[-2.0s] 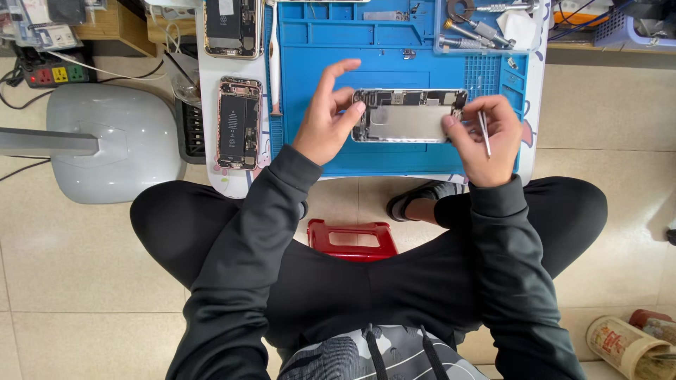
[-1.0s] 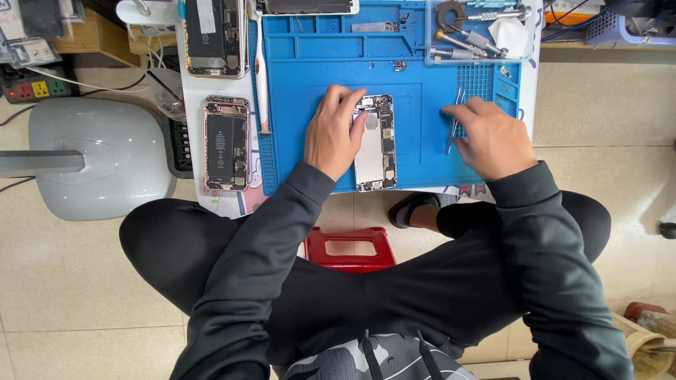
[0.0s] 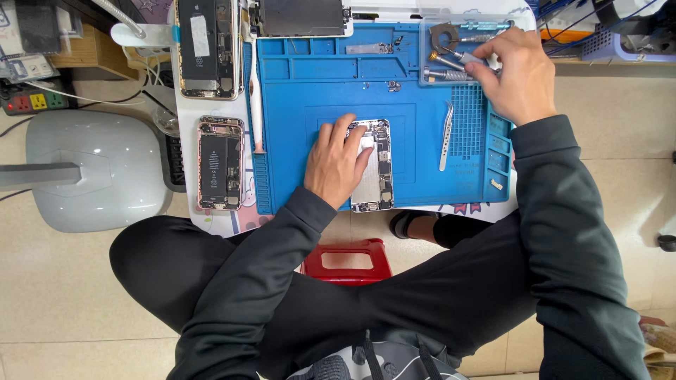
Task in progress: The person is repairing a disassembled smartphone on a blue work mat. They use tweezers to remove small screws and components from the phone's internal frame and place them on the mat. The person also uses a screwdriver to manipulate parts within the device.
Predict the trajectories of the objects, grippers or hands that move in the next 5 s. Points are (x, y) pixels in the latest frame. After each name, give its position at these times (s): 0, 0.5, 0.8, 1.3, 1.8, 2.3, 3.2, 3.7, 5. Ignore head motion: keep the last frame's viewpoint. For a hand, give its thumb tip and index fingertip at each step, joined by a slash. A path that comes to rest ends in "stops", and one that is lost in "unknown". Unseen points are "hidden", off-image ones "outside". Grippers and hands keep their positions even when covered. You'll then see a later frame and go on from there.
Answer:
slim silver screwdriver: (481, 39) (481, 39) (487, 38) (483, 38) (472, 95) (434, 110) (408, 117) (399, 119) (390, 116)
left hand: (370, 147)/(362, 130) (383, 177)/(362, 144) (391, 189)/(370, 141) (388, 181)/(372, 138) (392, 178)/(373, 133) stops
right hand: (470, 65)/(479, 56) (478, 65)/(481, 60) (495, 42)/(492, 30) (495, 42)/(497, 35) (472, 87)/(475, 89) (421, 113)/(420, 111) (389, 121)/(389, 118) (383, 121)/(383, 111) (386, 122)/(380, 97)

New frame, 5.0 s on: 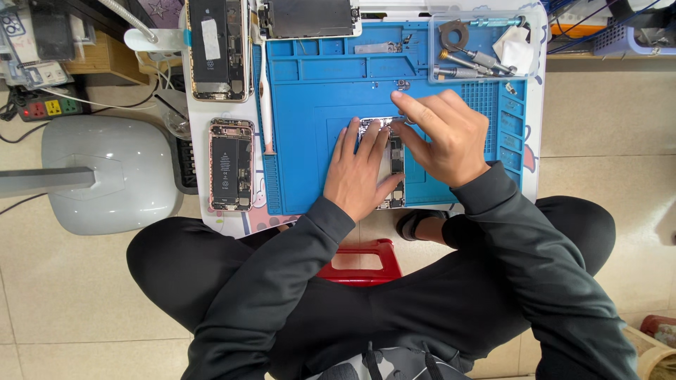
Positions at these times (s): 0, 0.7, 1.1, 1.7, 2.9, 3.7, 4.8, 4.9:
slim silver screwdriver: (401, 112) (399, 113) (399, 113) (400, 116) (404, 113) (440, 97) (522, 36) (521, 41)
left hand: (405, 175)/(386, 130) (406, 176)/(385, 131) (405, 176)/(386, 131) (406, 175)/(386, 132) (406, 177)/(386, 133) (378, 138)/(377, 125) (378, 138)/(377, 137) (377, 142)/(373, 139)
right hand: (397, 118)/(391, 94) (401, 117)/(391, 95) (404, 119)/(389, 97) (404, 120)/(389, 97) (403, 116)/(396, 88) (446, 89)/(472, 48) (531, 20)/(539, 29) (543, 29)/(546, 29)

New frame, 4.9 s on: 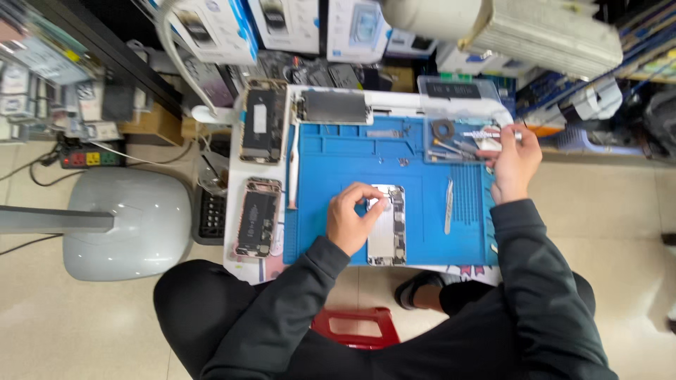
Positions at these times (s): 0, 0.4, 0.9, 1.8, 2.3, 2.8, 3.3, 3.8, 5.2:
curved metal tweezers: (449, 207) (449, 207) (448, 211) (473, 177) (454, 213) (446, 221) (436, 220) (424, 189) (427, 176)
slim silver screwdriver: (492, 134) (488, 135) (477, 130) stops
right hand: (508, 127)/(510, 127) (494, 136)/(502, 135) (449, 194)/(450, 180) (447, 177)/(444, 174) (418, 213)/(415, 209) (412, 215)/(406, 216) (406, 212)/(402, 213) (412, 179)/(410, 178) (407, 171)/(407, 170)

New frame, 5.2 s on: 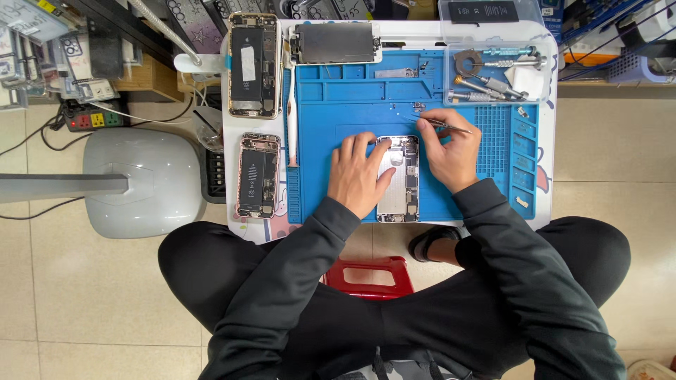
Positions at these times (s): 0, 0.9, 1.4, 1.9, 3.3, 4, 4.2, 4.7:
curved metal tweezers: (441, 125) (467, 135) stops
thick gray-blue screwdriver: (500, 87) (500, 87) (503, 79) (466, 121) (415, 136) (404, 141) (403, 139) (400, 136)
left hand: (392, 170)/(387, 146) (388, 170)/(387, 150) (389, 170)/(387, 145) (393, 174)/(388, 145) (403, 180)/(394, 151) stops
right hand: (421, 118)/(421, 117) (511, 87)/(509, 74) (508, 85)/(516, 75) (458, 114)/(469, 120) (406, 139)/(406, 135) (397, 143)/(397, 131) (401, 144)/(400, 127) (406, 137)/(393, 122)

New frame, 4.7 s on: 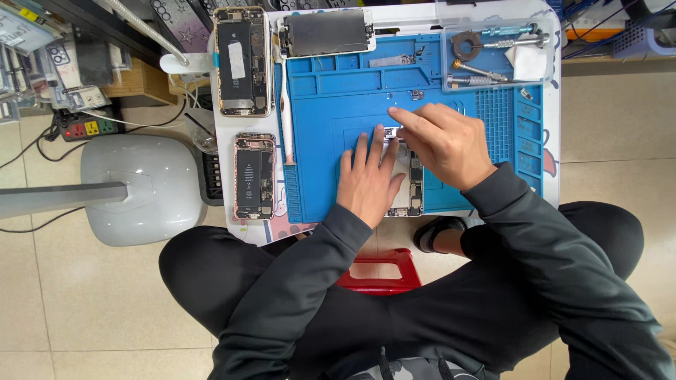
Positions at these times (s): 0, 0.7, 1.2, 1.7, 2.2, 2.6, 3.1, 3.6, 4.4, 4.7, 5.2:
thick gray-blue screwdriver: (399, 128) (410, 119) (405, 124) (401, 128) (402, 125) (397, 130) (396, 126) (402, 126) (402, 130) (395, 135) (407, 120)
left hand: (405, 173)/(396, 142) (405, 174)/(396, 143) (406, 174)/(396, 142) (406, 175)/(396, 143) (405, 182)/(394, 143) (401, 183)/(391, 146) (409, 199)/(394, 147) (398, 224)/(397, 154) (403, 220)/(397, 156) stops
right hand: (405, 129)/(391, 113) (414, 115)/(405, 99) (410, 124)/(397, 112) (410, 125)/(395, 120) (412, 121)/(395, 114) (406, 131)/(388, 117) (404, 127)/(387, 112) (411, 120)/(394, 108) (411, 120)/(395, 114) (411, 122)/(395, 131) (405, 122)/(415, 120)

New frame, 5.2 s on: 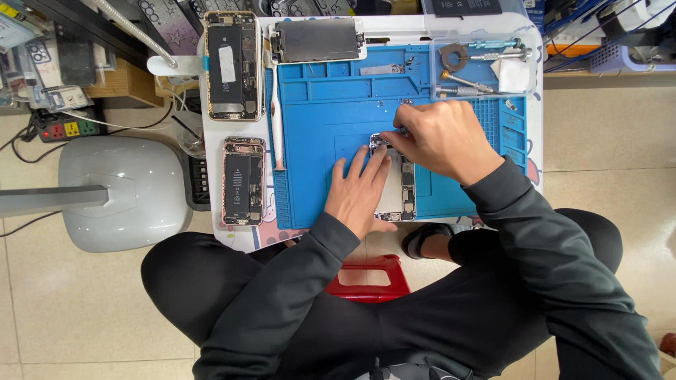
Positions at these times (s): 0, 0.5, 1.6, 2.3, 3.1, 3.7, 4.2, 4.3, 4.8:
thick gray-blue screwdriver: (397, 129) (393, 140) (392, 139) (402, 139) (403, 137) (414, 137) (495, 80) (502, 70) (487, 80)
left hand: (394, 229)/(388, 160) (394, 232)/(391, 159) (395, 231)/(388, 168) (396, 231)/(390, 165) (395, 236)/(394, 162) (396, 243)/(396, 163) (404, 230)/(393, 161) stops
right hand: (395, 130)/(404, 128) (398, 142)/(400, 139) (393, 146)/(386, 124) (393, 151)/(391, 129) (396, 140)/(398, 122) (410, 140)/(411, 131) (483, 73)/(486, 70) (491, 68)/(495, 61) (486, 81)/(490, 71)

